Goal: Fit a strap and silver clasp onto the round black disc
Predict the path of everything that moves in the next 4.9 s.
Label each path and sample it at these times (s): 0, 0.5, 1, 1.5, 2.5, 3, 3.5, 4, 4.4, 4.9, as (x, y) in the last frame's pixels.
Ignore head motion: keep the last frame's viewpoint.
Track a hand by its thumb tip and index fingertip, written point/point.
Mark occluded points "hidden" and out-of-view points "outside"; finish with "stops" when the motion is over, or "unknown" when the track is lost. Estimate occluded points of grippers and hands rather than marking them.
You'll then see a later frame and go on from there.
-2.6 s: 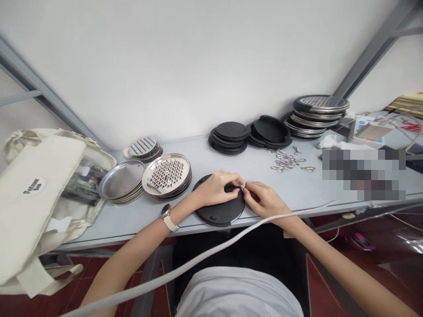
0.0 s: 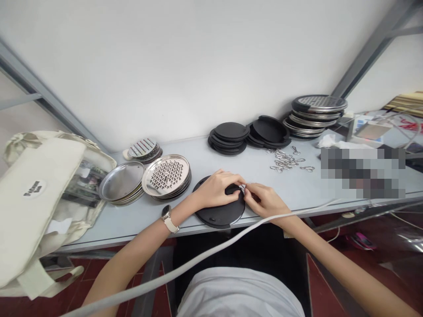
right hand: (245, 192)/(247, 200) (243, 190)/(241, 195) (243, 190)/(240, 194) (243, 188)/(244, 197) (243, 190)/(244, 198) (243, 188)/(244, 197) (242, 191)/(242, 197) (242, 190)/(246, 198) (244, 193)/(243, 195) (244, 192)/(240, 193)

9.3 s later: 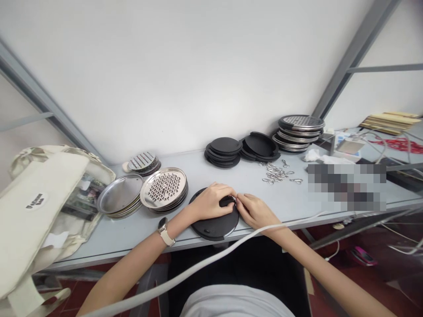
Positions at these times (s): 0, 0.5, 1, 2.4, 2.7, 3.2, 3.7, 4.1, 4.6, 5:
left hand: (232, 204)/(237, 200) (233, 204)/(239, 202) (232, 204)/(237, 200) (231, 202)/(232, 199) (231, 201)/(235, 196) (231, 201)/(235, 197) (232, 201)/(229, 198) stops

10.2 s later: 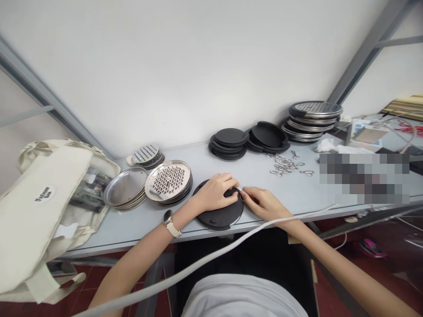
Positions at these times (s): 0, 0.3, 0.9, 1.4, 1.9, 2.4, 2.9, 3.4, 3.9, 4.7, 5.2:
left hand: (237, 193)/(236, 192) (236, 193)/(237, 192) (237, 193)/(239, 190) (237, 193)/(238, 191) (236, 193)/(238, 191) (236, 193)/(238, 191) (237, 193)/(239, 192) (237, 193)/(240, 192) (234, 190)/(240, 184) (238, 195)/(245, 192) (238, 195)/(246, 192)

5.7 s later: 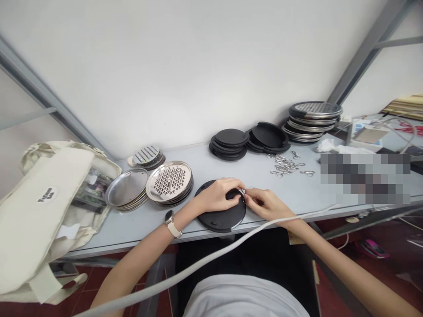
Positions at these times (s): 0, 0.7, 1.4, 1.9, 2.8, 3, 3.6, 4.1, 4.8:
left hand: (239, 196)/(248, 193) (239, 194)/(246, 194) (236, 187)/(241, 189) (238, 189)/(247, 191) (238, 196)/(244, 186) (237, 193)/(244, 188) (237, 192)/(244, 188) (237, 193)/(246, 189) (237, 193)/(247, 178)
right hand: (244, 197)/(252, 207) (244, 199)/(249, 207) (243, 196)/(248, 205) (241, 197)/(248, 200) (243, 194)/(243, 200) (242, 195)/(240, 199) (243, 195)/(237, 195) (244, 195)/(239, 196) (244, 197)/(245, 202)

